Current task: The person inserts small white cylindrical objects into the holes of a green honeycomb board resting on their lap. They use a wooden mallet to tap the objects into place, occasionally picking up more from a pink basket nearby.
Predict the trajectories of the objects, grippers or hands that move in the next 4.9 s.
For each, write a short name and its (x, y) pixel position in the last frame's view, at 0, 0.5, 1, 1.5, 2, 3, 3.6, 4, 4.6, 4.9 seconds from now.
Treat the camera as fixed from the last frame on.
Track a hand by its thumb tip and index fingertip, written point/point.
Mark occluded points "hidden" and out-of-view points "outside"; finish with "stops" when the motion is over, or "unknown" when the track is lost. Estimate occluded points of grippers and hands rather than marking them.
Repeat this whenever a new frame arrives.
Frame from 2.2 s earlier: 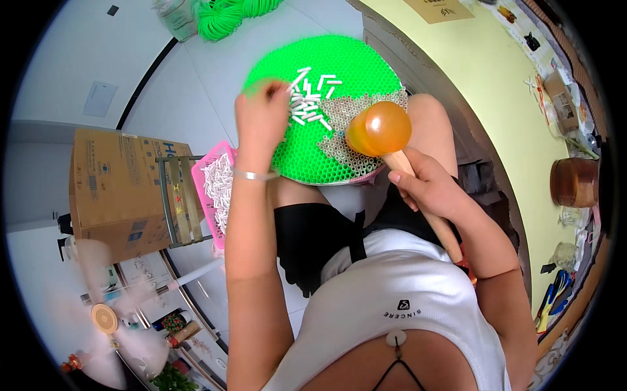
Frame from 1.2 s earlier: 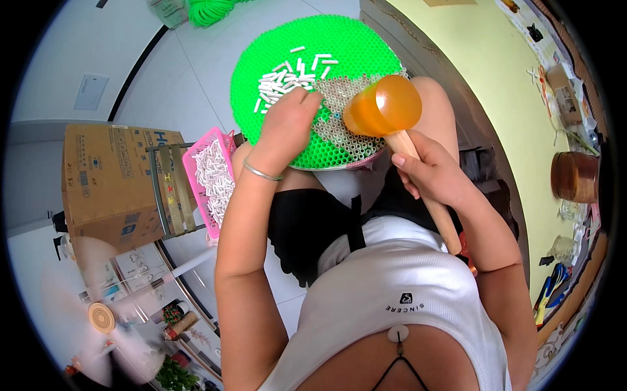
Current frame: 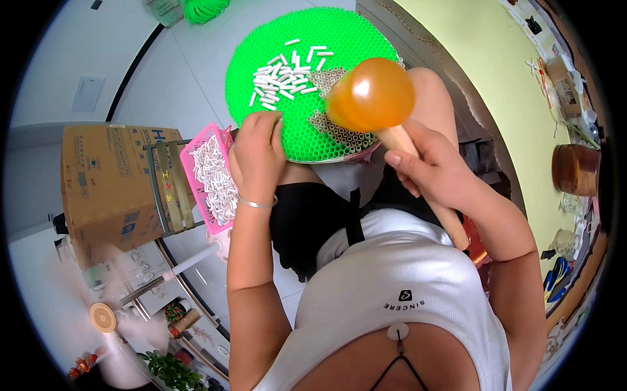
wooden mallet with amber head: (390, 132) (400, 135) (360, 161) (399, 132) (399, 134) (399, 138) (386, 143) (382, 139) (349, 147) (384, 129)
small white cylinder: hidden hidden hidden hidden (265, 106) (269, 114) (320, 137) hidden hidden hidden
left hand: (279, 129)/(282, 119) (337, 149)/(337, 143) (279, 115)/(283, 102) (281, 116)/(279, 105) (342, 150)/(344, 145) (275, 117)/(274, 111) (320, 137)/(319, 132) (297, 99)/(283, 76) (301, 117)/(301, 98) (298, 124)/(299, 106)
right hand: (384, 156)/(389, 155) (395, 155)/(395, 155) (378, 184)/(383, 164) (396, 151)/(395, 150) (396, 154)/(394, 151) (397, 159)/(395, 157) (384, 165)/(385, 161) (377, 162)/(381, 158) (357, 171)/(369, 153) (376, 154)/(383, 152)

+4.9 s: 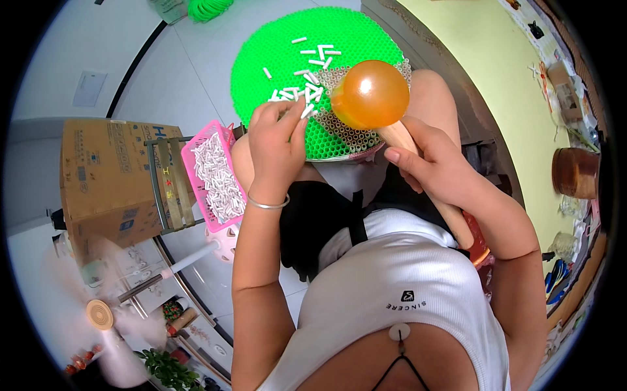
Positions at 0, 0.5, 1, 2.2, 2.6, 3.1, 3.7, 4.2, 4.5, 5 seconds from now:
wooden mallet with amber head: (390, 128) (390, 133) (384, 143) (398, 126) (397, 132) (396, 135) (390, 142) (363, 152) (392, 138) (394, 141)
small white cylinder: hidden hidden hidden (482, 35) (538, 146) (545, 176) stops
small white cylinder: hidden hidden hidden hidden (312, 97) (333, 141) hidden hidden hidden hidden
left hand: (303, 122)/(305, 103) (325, 143)/(322, 145) (306, 126)/(305, 119) (365, 26)/(356, 21) (310, 102)/(310, 93) (329, 142)/(327, 137) (335, 143)/(335, 140) (309, 120)/(305, 116) (302, 124)/(300, 114) (337, 148)/(339, 144)
right hand: (382, 153)/(388, 151) (389, 158)/(388, 149) (376, 168)/(382, 155) (394, 152)/(395, 154) (391, 153)/(394, 155) (391, 157)/(392, 154) (386, 166)/(387, 161) (369, 174)/(378, 156) (390, 161)/(391, 161) (392, 163)/(391, 160)

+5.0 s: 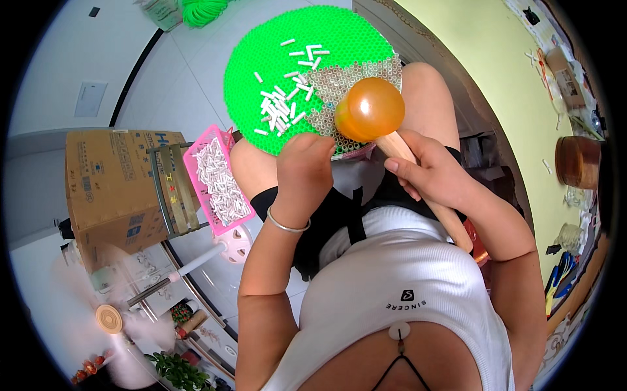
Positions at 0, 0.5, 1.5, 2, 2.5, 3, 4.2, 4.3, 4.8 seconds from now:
wooden mallet with amber head: (387, 138) (383, 169) (392, 143) (395, 151) (394, 136) (379, 120) (352, 111) (325, 115) (361, 109)
left hand: (331, 147)/(332, 144) (302, 123)/(299, 114) (336, 156)/(338, 160) (320, 142)/(312, 131) (295, 106)/(295, 99) (300, 117)/(299, 113) (280, 124)/(279, 119) (283, 128)/(284, 123) (284, 130)/(285, 111)
right hand: (385, 161)/(385, 158) (375, 184)/(380, 160) (388, 166)/(392, 164) (390, 177)/(394, 167) (387, 161)/(390, 159) (374, 146)/(381, 147) (343, 138)/(351, 119) (336, 139)/(348, 120) (360, 135)/(359, 123)

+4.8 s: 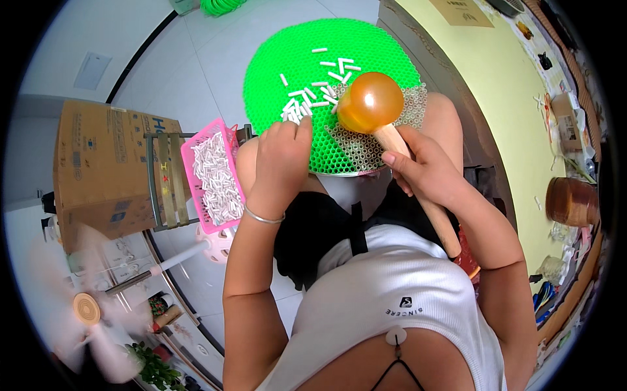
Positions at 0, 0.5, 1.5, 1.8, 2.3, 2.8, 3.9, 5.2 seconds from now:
wooden mallet with amber head: (385, 130) (385, 136) (382, 135) (346, 133) (393, 117) (368, 134) (388, 135) (384, 137)
left hand: (302, 137)/(306, 119) (307, 140)/(316, 129) (315, 132)/(318, 124) (303, 136)/(310, 129) (319, 137)/(316, 130) (302, 131)/(300, 124) (322, 140)/(318, 135) (324, 142)/(322, 137)
right hand: (382, 156)/(379, 143) (379, 156)/(381, 152) (378, 158)/(381, 156) (354, 155)/(364, 143) (388, 143)/(387, 143) (370, 163)/(376, 154) (385, 160)/(385, 159) (383, 162)/(384, 158)

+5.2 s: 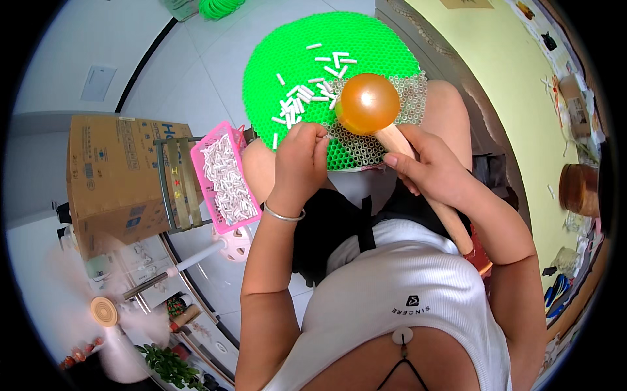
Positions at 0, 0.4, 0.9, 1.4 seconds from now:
wooden mallet with amber head: (385, 131) (375, 137) (391, 127) (407, 118)
left hand: (325, 139)/(323, 134) (315, 136)/(316, 126) (279, 121)/(281, 116) (334, 112)/(331, 105)
right hand: (384, 157)/(387, 152) (375, 167)/(380, 155) (390, 154)/(393, 154) (402, 144)/(403, 142)

